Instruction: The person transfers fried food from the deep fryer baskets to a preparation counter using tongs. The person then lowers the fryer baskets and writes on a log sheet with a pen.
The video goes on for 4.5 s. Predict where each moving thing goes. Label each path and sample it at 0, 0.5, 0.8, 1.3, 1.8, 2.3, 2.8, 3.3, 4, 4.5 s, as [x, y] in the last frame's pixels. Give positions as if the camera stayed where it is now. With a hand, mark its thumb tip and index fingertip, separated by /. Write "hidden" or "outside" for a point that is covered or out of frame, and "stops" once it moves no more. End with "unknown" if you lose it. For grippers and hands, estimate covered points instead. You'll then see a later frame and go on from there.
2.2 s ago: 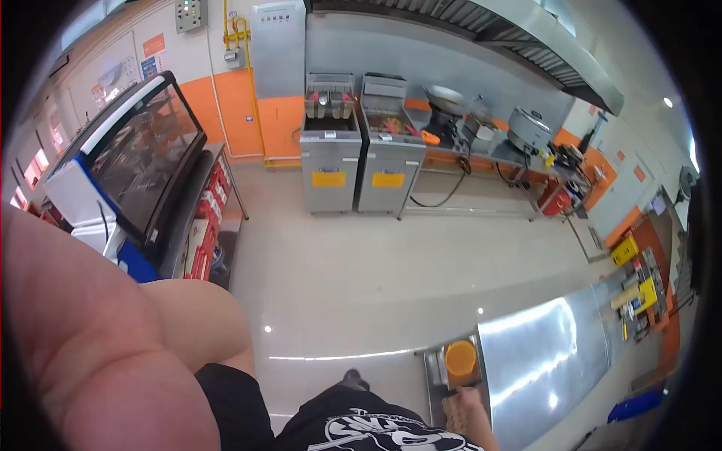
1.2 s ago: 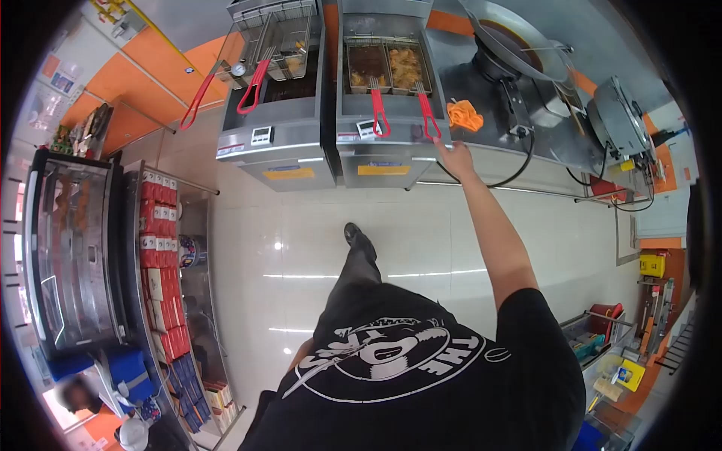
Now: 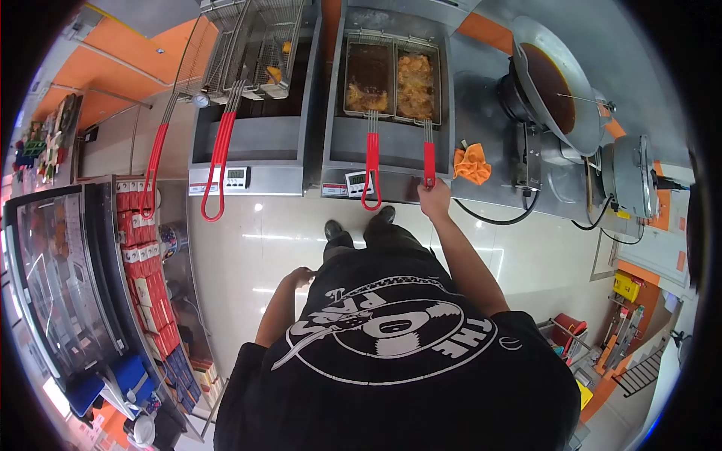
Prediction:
red-handled fryer basket full of fried chicken: [415, 83] [421, 81] [415, 83] [417, 81] [418, 81] [433, 71] [440, 54] [437, 61] stops
left hand: [317, 278]/[315, 276] [315, 259]/[308, 261] [301, 269]/[294, 271] [309, 264]/[305, 265] [301, 261]/[295, 266] [294, 277]/[292, 277] [299, 267]/[302, 263] [325, 229]/[320, 226] [348, 187]/[342, 185] [343, 191]/[338, 194]
right hand: [423, 184]/[429, 186] [425, 198]/[431, 201] [421, 185]/[427, 188] [421, 188]/[428, 190] [422, 192]/[428, 195] [437, 204]/[443, 208] [466, 191]/[473, 195] [462, 191]/[467, 189] [366, 189]/[369, 190] [360, 191]/[366, 193]

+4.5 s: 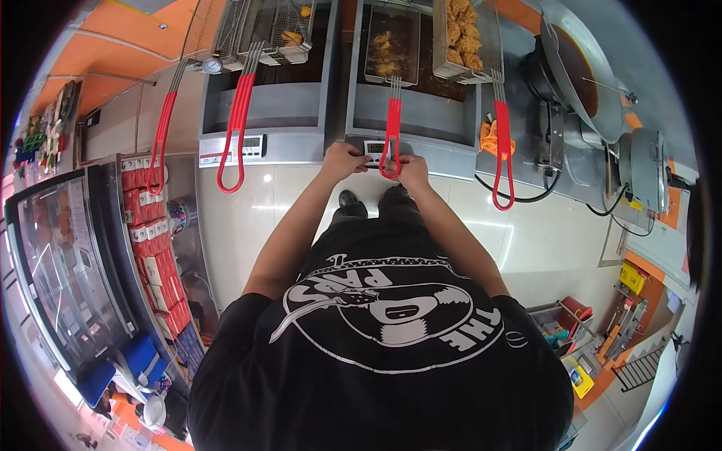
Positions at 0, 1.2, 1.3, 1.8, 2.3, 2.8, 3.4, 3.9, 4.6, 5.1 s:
red-handled fryer basket with a few chicken pieces: [391, 47] [391, 47] [391, 47] [391, 47] [391, 47] [401, 42] [412, 43] [401, 34] [359, 28] [359, 28]
white digital timer: [377, 152] [376, 153] [375, 152] [377, 158] [493, 184] [525, 154] [525, 154] [525, 154] [525, 154] hidden
metal tongs: [303, 28] [303, 28] [303, 28] [303, 28] [303, 28] [303, 28] [303, 28] [303, 28] [303, 28] outside
left hand: [368, 159]/[362, 163] [370, 163]/[357, 167] [368, 162]/[355, 164] [368, 166]/[362, 163] [362, 142]/[367, 162] [428, 161]/[415, 165] [434, 162]/[421, 163] [408, 163]/[397, 164] [273, 209]/[276, 208] [264, 253]/[266, 258]
right hand: [386, 160]/[391, 162] [384, 165]/[392, 164] [383, 165]/[391, 164] [385, 166]/[389, 168] [496, 195]/[491, 193] [513, 198]/[502, 207] [484, 229]/[481, 229] [460, 237]/[457, 225] [288, 47]/[319, 31] outside

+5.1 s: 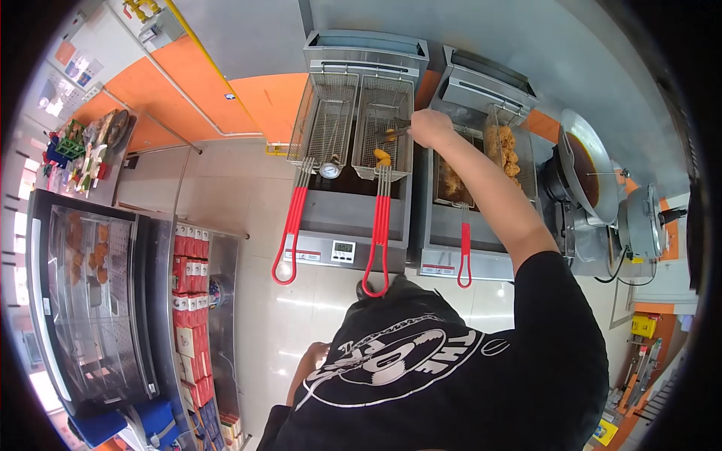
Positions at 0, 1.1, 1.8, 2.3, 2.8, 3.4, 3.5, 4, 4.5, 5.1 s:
metal tongs: [402, 127] [413, 135] [405, 144] [403, 153] [401, 143] [406, 133] [406, 130] [419, 123] [358, 68] [113, 131]
golden fried nugget: [385, 161] [385, 161] [385, 161] [385, 161] [387, 143] [394, 135] [395, 132] [387, 125] [274, 74] [91, 148]
left hand: [333, 346]/[331, 350] [340, 334]/[337, 337] [344, 327]/[341, 329] [347, 332]/[344, 336] [347, 335]/[345, 338] [345, 332]/[342, 335] [346, 329]/[343, 332] [329, 339]/[330, 339] [257, 341]/[261, 345] [203, 320]/[207, 319]
right hand: [417, 130]/[421, 129] [433, 129]/[442, 124] [434, 143]/[439, 138] [426, 150]/[438, 145] [426, 142]/[429, 139] [429, 129]/[434, 123] [428, 127]/[434, 120] [438, 123]/[450, 122] [387, 70]/[403, 85] [116, 126]/[124, 127]

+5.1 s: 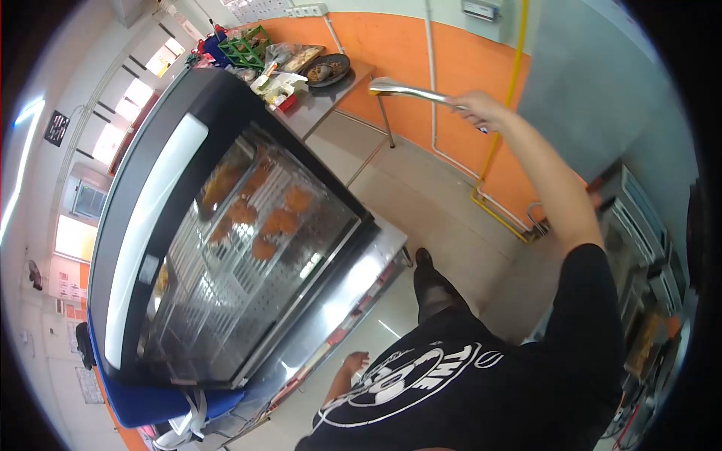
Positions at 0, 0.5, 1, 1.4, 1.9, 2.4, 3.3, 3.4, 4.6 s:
metal tongs: [420, 95] [301, 74] [302, 62] [276, 64] [262, 70] [259, 43] [587, 314] [617, 312] [638, 328]
golden fried nugget: [375, 89] hidden hidden hidden [258, 71] hidden hidden hidden hidden
left hand: [367, 356]/[368, 354] [378, 289]/[380, 288] [372, 277]/[376, 274] [414, 237]/[419, 240] [429, 200]/[435, 204] [441, 196]/[444, 197] [507, 229]/[508, 229] [509, 230]/[510, 228] [460, 259]/[456, 255]
right hand: [448, 101]/[456, 113] [316, 76]/[322, 82] [313, 61]/[320, 66] [283, 63]/[288, 65] [265, 69]/[268, 72] [271, 42]/[268, 49] [560, 290]/[548, 307] [594, 302]/[585, 323] [640, 345]/[642, 348]

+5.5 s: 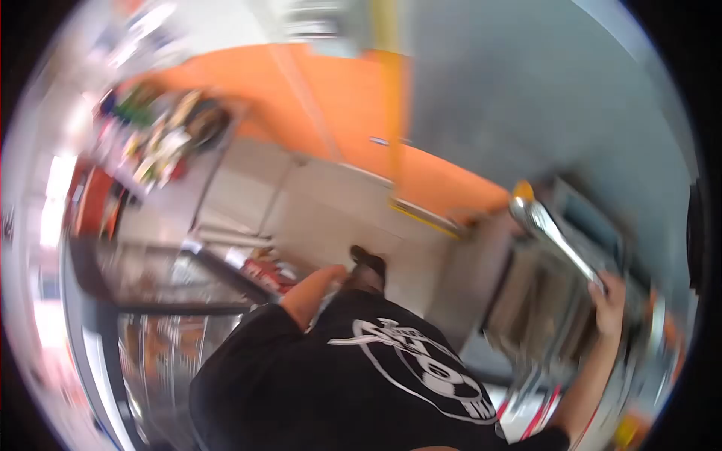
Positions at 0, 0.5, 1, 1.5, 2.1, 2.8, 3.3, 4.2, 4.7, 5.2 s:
metal tongs: [560, 242] [223, 115] [150, 111] [166, 62] [144, 80] [150, 131] [124, 146] [567, 375] [573, 344] [589, 361]
golden fried nugget: [522, 192] [198, 115] [137, 136] [199, 40] [148, 105] [146, 139] hidden hidden hidden hidden
golden fried nugget: [550, 327] [550, 327] [550, 327] [550, 327] [550, 327] [550, 327] [550, 327] [550, 327] [552, 328] [577, 316]
left hand: [346, 286]/[342, 285] [313, 237]/[311, 243] [282, 216]/[289, 223] [303, 186]/[310, 189] [284, 195]/[291, 198] [287, 179]/[296, 180] [341, 206]/[348, 206] [415, 258]/[418, 254] [391, 261]/[384, 261] [355, 282]/[363, 280]
right hand: [595, 283]/[601, 275] [246, 112]/[255, 119] [158, 94]/[159, 101] [147, 63]/[145, 77] [148, 63]/[145, 78] [155, 127]/[160, 130] [147, 132]/[147, 141] [546, 386]/[535, 404] [577, 355]/[581, 352] [588, 388]/[589, 388]

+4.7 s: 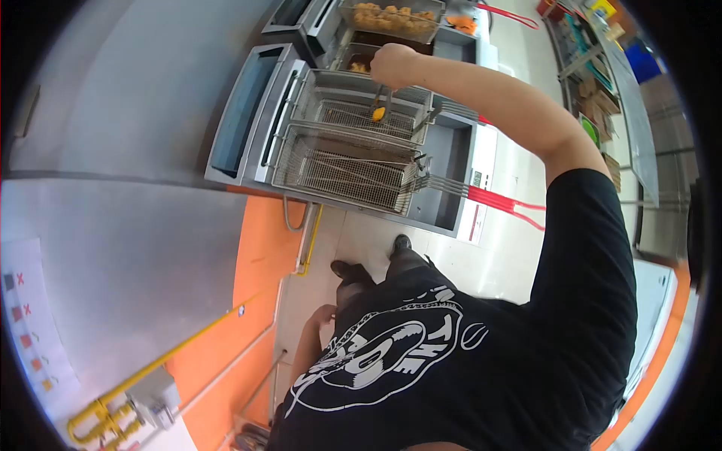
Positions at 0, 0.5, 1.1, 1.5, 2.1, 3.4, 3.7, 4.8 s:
metal tongs: [384, 99] [399, 73] [239, 391] outside outside outside outside [551, 299]
golden fried nugget: [379, 114] [346, 96] [251, 402] outside outside hidden hidden hidden
left hand: [337, 308]/[340, 312] [366, 330]/[365, 322] [358, 343]/[361, 344] [352, 366]/[353, 363] [346, 386]/[351, 379] [297, 375]/[299, 368] [301, 372]/[301, 366] [352, 271]/[349, 265]
right hand: [398, 86]/[394, 80] [440, 64]/[442, 56] [232, 387]/[230, 364] outside outside outside outside [543, 316]/[530, 316]

